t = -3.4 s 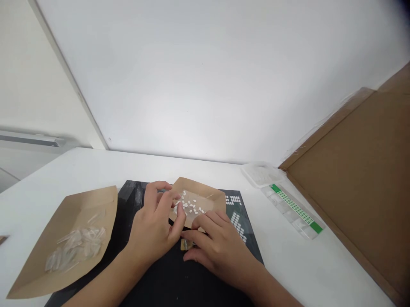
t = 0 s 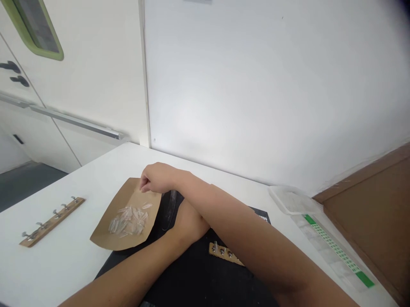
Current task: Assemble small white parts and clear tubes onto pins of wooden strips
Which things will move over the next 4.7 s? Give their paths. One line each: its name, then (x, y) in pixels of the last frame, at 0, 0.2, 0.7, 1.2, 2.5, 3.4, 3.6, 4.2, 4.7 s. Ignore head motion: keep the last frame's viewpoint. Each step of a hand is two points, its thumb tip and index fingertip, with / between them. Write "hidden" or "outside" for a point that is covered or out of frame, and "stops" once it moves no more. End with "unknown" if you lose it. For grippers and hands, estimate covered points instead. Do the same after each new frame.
black nail file: (171, 209) (171, 209) (171, 209) (171, 209) (171, 209) (179, 188) (178, 189) (187, 195) (214, 194)
clear plastic nail tip: (142, 188) (144, 182) (210, 180) (259, 229) (250, 237) (253, 228) (254, 227) (253, 224) (250, 226)
left hand: (218, 205)/(214, 194) (214, 206)/(212, 204) (210, 202)/(211, 197) (239, 232)/(245, 219) (244, 235)/(256, 238) (180, 205)/(177, 213) (176, 205)/(173, 211) (176, 201)/(178, 206) (202, 199)/(210, 195)
right hand: (146, 191)/(145, 191) (144, 185)/(149, 184) (207, 176)/(216, 180) (260, 231)/(273, 238) (250, 239)/(249, 239) (255, 228)/(253, 229) (256, 226)/(254, 227) (256, 226)/(252, 225) (253, 228)/(250, 231)

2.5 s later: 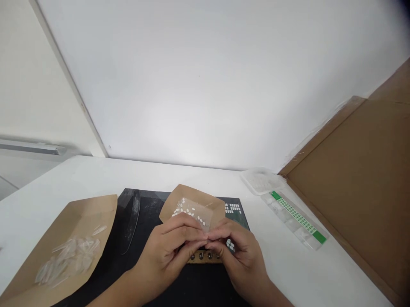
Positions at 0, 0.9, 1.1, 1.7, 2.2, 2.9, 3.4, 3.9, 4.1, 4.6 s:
black nail file: (133, 223) (137, 199) (137, 200) (147, 204) (175, 196) (198, 223) (202, 229) (198, 226) (198, 225) (196, 221)
clear plastic nail tip: (207, 238) (215, 224) (215, 223) (215, 220) (213, 222) (221, 221) (219, 219) (212, 218) (206, 223) (208, 211)
left hand: (200, 238)/(210, 239) (139, 218)/(139, 227) (134, 220)/(135, 226) (131, 216)/(139, 220) (161, 206)/(171, 199) (196, 227)/(203, 224) (204, 234)/(210, 236) (197, 228)/(200, 238) (197, 228)/(201, 234) (193, 226)/(197, 232)
right hand: (209, 240)/(207, 241) (216, 224)/(216, 225) (216, 222)/(216, 223) (216, 222)/(216, 220) (215, 224)/(213, 228) (224, 223)/(221, 225) (222, 222)/(220, 222) (215, 218)/(214, 225) (212, 223)/(213, 232) (208, 216)/(209, 226)

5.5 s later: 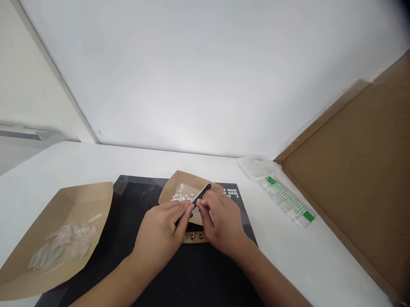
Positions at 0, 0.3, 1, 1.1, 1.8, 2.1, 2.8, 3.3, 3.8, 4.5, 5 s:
clear plastic nail tip: (198, 203) (202, 198) (205, 191) (199, 200) (201, 198) (205, 194) (198, 205) (202, 199) (220, 196) (216, 198) (215, 201)
left hand: (193, 207)/(196, 213) (193, 207)/(195, 213) (193, 207)/(195, 211) (193, 207)/(195, 212) (192, 207)/(195, 210) (191, 208)/(195, 210) (193, 208)/(195, 209) (191, 208)/(193, 204) (193, 211)/(194, 199) (188, 203)/(192, 190) (189, 205)/(197, 193)
right hand: (203, 198)/(206, 208) (206, 197)/(208, 207) (207, 196)/(209, 208) (205, 196)/(208, 209) (205, 195)/(209, 208) (207, 196)/(209, 208) (205, 199)/(208, 211) (206, 199)/(208, 208) (221, 197)/(223, 200) (219, 200)/(222, 199) (218, 204)/(218, 207)

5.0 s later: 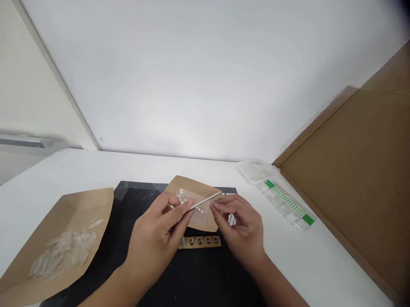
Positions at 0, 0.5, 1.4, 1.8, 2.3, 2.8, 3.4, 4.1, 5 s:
black nail file: (194, 206) (194, 206) (202, 216) (201, 215) (200, 213) (202, 212) (201, 213) (149, 189) (150, 193)
clear plastic nail tip: (212, 205) (208, 213) (210, 210) (203, 215) (204, 212) (207, 204) (205, 209) (196, 218) (200, 218)
left hand: (187, 210)/(195, 197) (185, 211)/(195, 197) (198, 222)/(212, 214) (197, 222)/(210, 217) (196, 220)/(207, 222) (198, 220)/(204, 233) (196, 220)/(202, 234) (152, 186)/(153, 177) (198, 217)/(201, 216)
right hand: (216, 208)/(215, 211) (215, 214)/(210, 219) (214, 208)/(214, 214) (209, 215)/(209, 221) (208, 210)/(208, 217) (211, 207)/(212, 215) (210, 204)/(211, 213) (199, 216)/(204, 220) (203, 219)/(200, 217)

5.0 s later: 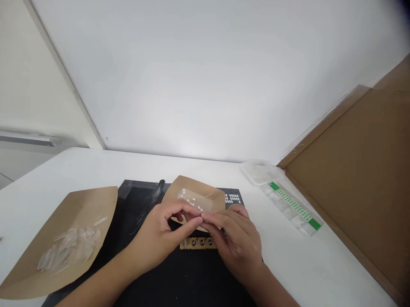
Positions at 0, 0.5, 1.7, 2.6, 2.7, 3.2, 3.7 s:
clear plastic nail tip: (202, 219) (202, 219) (200, 243) (193, 241) (193, 242) (192, 243) hidden
left hand: (200, 218)/(203, 217) (200, 215)/(200, 215) (184, 200)/(187, 200) (176, 216)/(173, 176) (177, 217)/(176, 178) (179, 213)/(177, 184) (179, 213)/(180, 190)
right hand: (206, 221)/(202, 219) (208, 223)/(202, 215) (196, 254)/(200, 234) (190, 248)/(197, 235) (190, 249)/(197, 236) (192, 250)/(195, 243) (191, 244)/(198, 249)

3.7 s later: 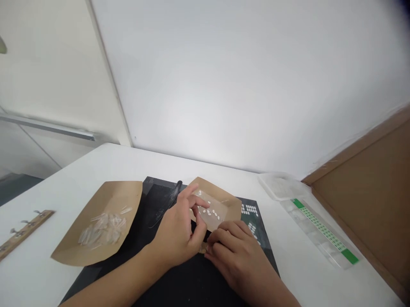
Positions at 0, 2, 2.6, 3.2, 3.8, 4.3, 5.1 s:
black nail file: (168, 203) (168, 203) (168, 203) (169, 200) (164, 190) (187, 182) (212, 207)
clear plastic nail tip: hidden (124, 191) (223, 192) (225, 205) (227, 203) (227, 206) (224, 205)
left hand: (197, 215)/(200, 192) (200, 205)/(198, 195) (166, 195)/(164, 194) (166, 207)/(161, 208) (159, 193)/(156, 197) (192, 190)/(190, 176) (216, 216)/(220, 214)
right hand: (207, 248)/(213, 254) (133, 189)/(123, 192) (226, 191)/(226, 194) (228, 204)/(228, 208) (233, 204)/(231, 208) (232, 208)/(229, 212) (229, 208)/(226, 216)

